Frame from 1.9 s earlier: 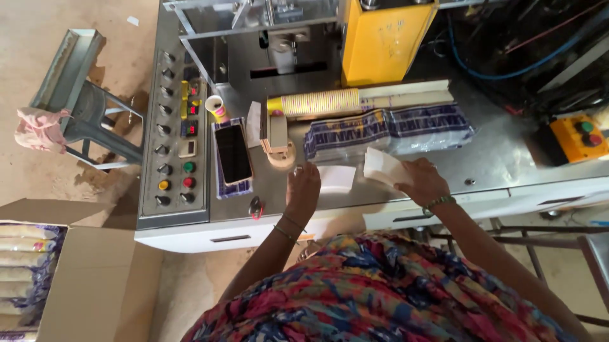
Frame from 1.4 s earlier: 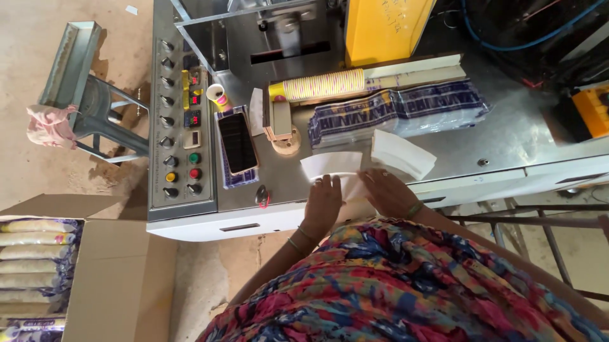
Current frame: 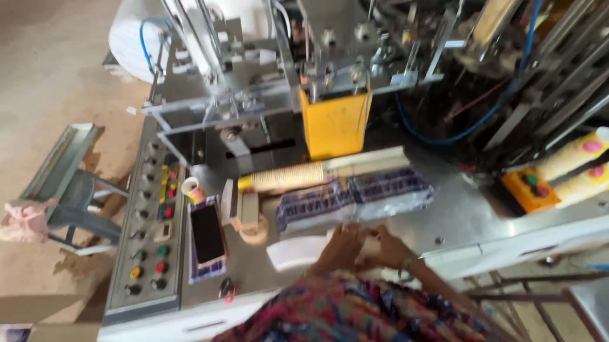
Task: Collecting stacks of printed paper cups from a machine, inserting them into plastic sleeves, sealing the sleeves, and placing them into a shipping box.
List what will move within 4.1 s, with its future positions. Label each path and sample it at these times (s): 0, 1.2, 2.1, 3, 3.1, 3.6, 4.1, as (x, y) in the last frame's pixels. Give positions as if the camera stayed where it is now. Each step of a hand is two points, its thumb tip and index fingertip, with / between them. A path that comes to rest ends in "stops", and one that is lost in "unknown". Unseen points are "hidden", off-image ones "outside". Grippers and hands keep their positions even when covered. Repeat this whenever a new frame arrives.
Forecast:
stack of white paper cup blanks: (367, 245) (397, 225) (413, 216) (399, 254) (418, 244) (400, 247) (400, 249)
left hand: (362, 265)/(365, 231) (390, 237)/(370, 218) (406, 223)/(381, 198) (397, 236)/(389, 217) (424, 269)/(407, 223) (385, 257)/(392, 229) (382, 253)/(386, 235)
right hand: (363, 263)/(375, 233) (399, 239)/(422, 217) (426, 263)/(446, 242) (397, 281)/(420, 255) (413, 259)/(425, 250) (406, 266)/(407, 236) (411, 259)/(404, 231)

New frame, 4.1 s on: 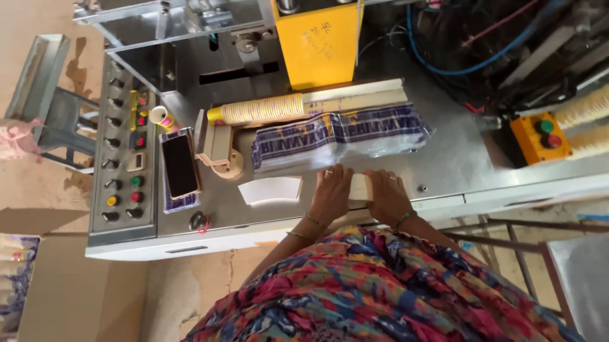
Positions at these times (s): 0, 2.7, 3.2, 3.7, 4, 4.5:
stack of yellow printed paper cups: hidden outside outside outside (361, 73) (337, 101)
right hand: (370, 198)/(366, 170) outside outside outside (335, 84)/(355, 75) (294, 168)/(294, 162)

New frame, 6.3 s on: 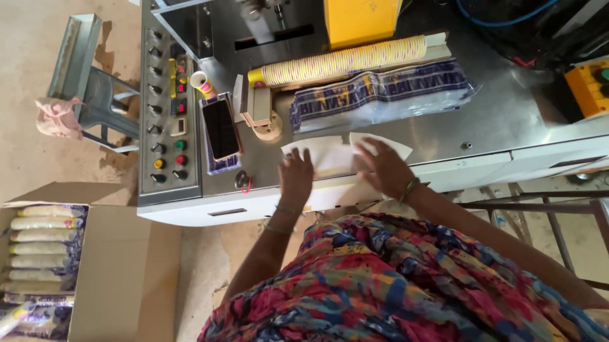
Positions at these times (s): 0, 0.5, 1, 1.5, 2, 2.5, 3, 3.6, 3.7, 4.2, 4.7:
small bunch of white paper cup blanks: (383, 145) (383, 145) (368, 144) (376, 143) (376, 143) (371, 141) (375, 142) (375, 142) (370, 143) (377, 142) (377, 142)
left hand: (308, 169)/(302, 148) (325, 186)/(322, 176) (303, 156)/(301, 136) (312, 172)/(306, 155) (331, 197)/(325, 178) (302, 150)/(299, 134) (334, 196)/(325, 169) (320, 166)/(320, 147) (306, 158)/(301, 133) (313, 170)/(301, 145) (331, 204)/(321, 173)
right hand: (362, 174)/(362, 143) (353, 190)/(344, 168) (380, 163)/(384, 140) (352, 176)/(348, 146) (358, 188)/(352, 171) (387, 159)/(392, 138) (355, 191)/(351, 163) (371, 177)/(373, 160) (384, 165)/(389, 146) (356, 169)/(356, 141) (355, 191)/(347, 166)

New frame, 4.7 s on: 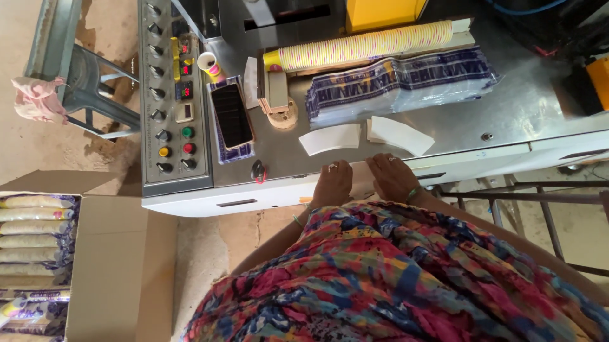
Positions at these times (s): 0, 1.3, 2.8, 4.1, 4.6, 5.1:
stack of white paper cup blanks: (330, 139) (350, 164) (409, 132) (452, 60) (443, 61) (409, 107)
left hand: (351, 198)/(342, 166) (336, 181)/(327, 157) (383, 155)/(384, 121) (407, 114)/(387, 99) (388, 103)/(374, 79) (350, 125)/(347, 95)
right hand: (377, 184)/(370, 159) (364, 181)/(356, 148) (388, 159)/(402, 129) (419, 104)/(449, 82) (426, 102)/(459, 63) (385, 152)/(404, 101)

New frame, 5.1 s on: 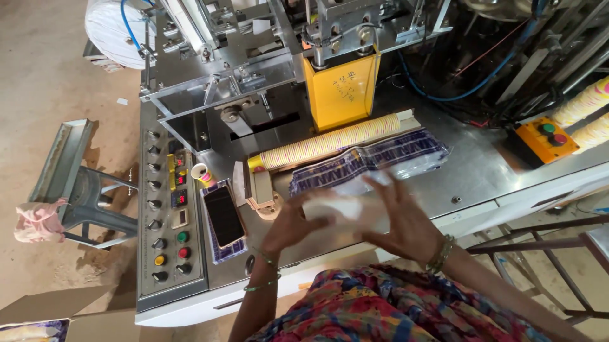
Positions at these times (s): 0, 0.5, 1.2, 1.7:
stack of white paper cup blanks: (343, 209) (379, 180) (370, 215) (375, 209)
left hand: (327, 210)/(321, 185) (402, 234)/(402, 218) (360, 228)/(360, 210) (359, 233)/(345, 213)
right hand: (360, 231)/(367, 186) (381, 202)/(395, 186) (381, 225)/(367, 206) (387, 213)/(383, 186)

